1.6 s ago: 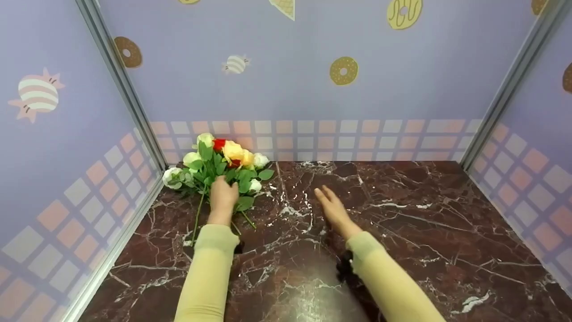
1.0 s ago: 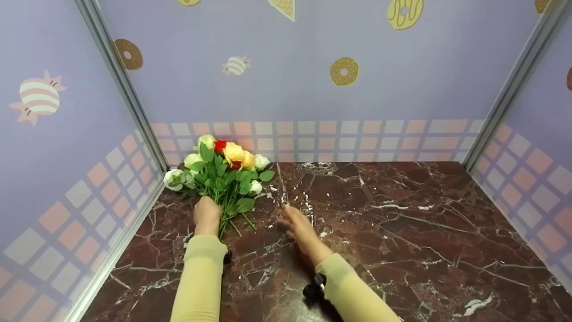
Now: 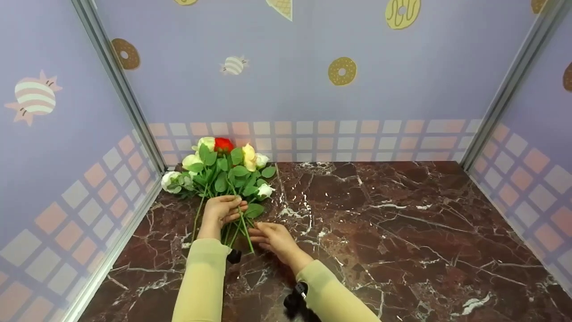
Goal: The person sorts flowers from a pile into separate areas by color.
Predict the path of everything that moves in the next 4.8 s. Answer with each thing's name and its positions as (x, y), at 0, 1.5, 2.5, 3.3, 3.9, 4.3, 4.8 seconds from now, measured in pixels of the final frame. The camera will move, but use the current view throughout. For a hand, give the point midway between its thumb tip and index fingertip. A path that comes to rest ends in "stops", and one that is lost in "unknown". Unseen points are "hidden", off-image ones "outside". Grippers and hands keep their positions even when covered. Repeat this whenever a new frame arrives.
red rose: (233, 183) (278, 177) (372, 155) (433, 163) (453, 180) (450, 187) (450, 188)
yellow rose: (242, 177) (272, 204) (273, 204) (273, 203) (269, 201) (266, 181) (268, 171)
left hand: (237, 194) (249, 200) (242, 213) (238, 221) (238, 216) (248, 206) (269, 201)
right hand: (253, 220) (284, 225) (373, 204) (434, 210) (475, 223) (481, 231) (479, 233)

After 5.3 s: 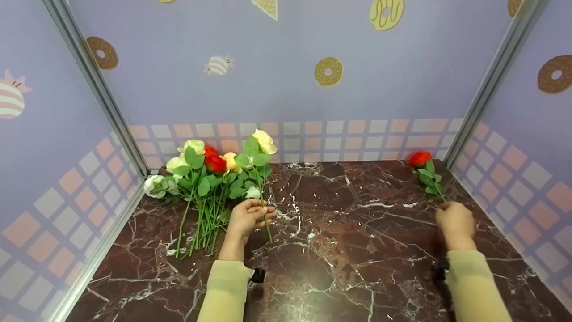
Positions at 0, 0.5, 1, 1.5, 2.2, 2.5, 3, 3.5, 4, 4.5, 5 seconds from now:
yellow rose: (257, 174) (261, 173) (279, 177) (291, 178) (296, 171) (308, 165) (334, 159) (370, 159) (391, 170) (396, 181) (399, 188)
pale green rose with long stem: (193, 182) (193, 182) (193, 182) (193, 182) (193, 182) (193, 182) (193, 182) (193, 182) (195, 182) (197, 180) (201, 169)
left hand: (265, 202) (271, 203) (287, 206) (296, 210) (285, 204) (267, 197) (229, 191) (188, 192) (185, 206) (194, 204) (199, 195)
right hand: (436, 204) (348, 203) (295, 224) (293, 231) (303, 224) (314, 216) (338, 206) (375, 202) (398, 207) (408, 216) (414, 216)

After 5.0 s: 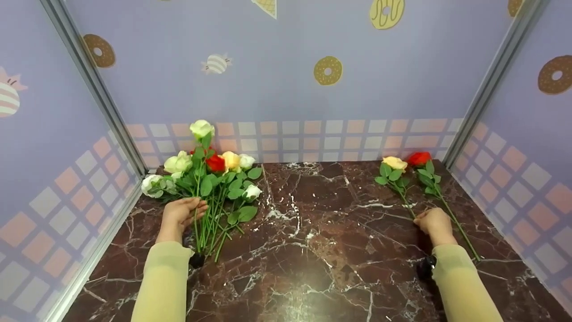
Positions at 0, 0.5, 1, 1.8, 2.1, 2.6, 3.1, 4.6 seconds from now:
pale green rose with long stem: (199, 168) (200, 160) (214, 161) (242, 163) (259, 164) (275, 168) (283, 172) (337, 167)
left hand: (197, 194) (206, 184) (221, 188) (250, 193) (266, 194) (283, 199) (292, 201) (228, 195)
right hand: (413, 217) (412, 219) (412, 220) (374, 204) (345, 206) (308, 220) (291, 230) (339, 212)

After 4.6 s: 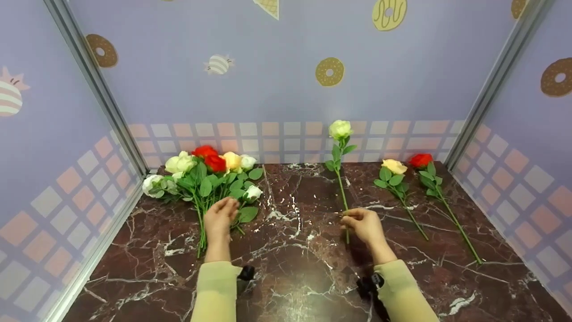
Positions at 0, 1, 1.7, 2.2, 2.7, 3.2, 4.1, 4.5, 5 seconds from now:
pale green rose with long stem: (338, 168) (354, 187) stops
pale green rose with broad leaves: (193, 184) (193, 184) (186, 189) (186, 183) (203, 171) (224, 167) (286, 174) (289, 175) (290, 177)
left hand: (229, 195) (198, 213) (196, 206) (202, 199) (221, 192) (244, 192) (299, 208) stops
right hand: (340, 213) (361, 221) (364, 223) (365, 222) (365, 215) (355, 203) (302, 224) (300, 230) (302, 230)

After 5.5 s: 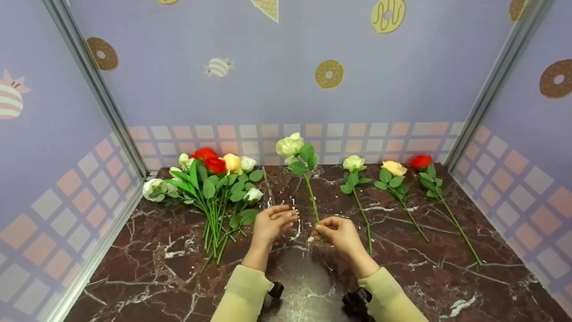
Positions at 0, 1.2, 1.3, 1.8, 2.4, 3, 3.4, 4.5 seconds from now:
pale green rose with broad leaves: (304, 171) (369, 170) (372, 174) (371, 189) (368, 196) stops
large red rose: (209, 183) (209, 183) (209, 183) (209, 183) (211, 184) (208, 179) (214, 169) (265, 161)
left hand: (287, 207) (210, 202) (206, 204) (211, 215) (214, 209) (215, 204) (222, 199) (278, 203)
right hand: (313, 223) (373, 213) (376, 214) (378, 229) (376, 234) (375, 235) (376, 235) (314, 225)

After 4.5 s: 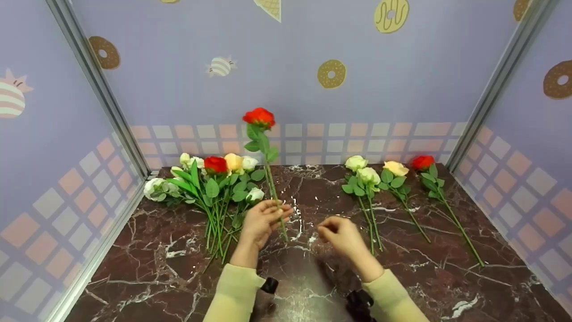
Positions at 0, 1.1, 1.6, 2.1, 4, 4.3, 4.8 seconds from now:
large red rose: (267, 161) (291, 166) (319, 152) (357, 138) hidden hidden hidden
left hand: (280, 203) (302, 212) (273, 202) (225, 201) (218, 208) (219, 207) (223, 206)
right hand: (315, 225) (303, 232) (327, 217) (362, 204) unknown

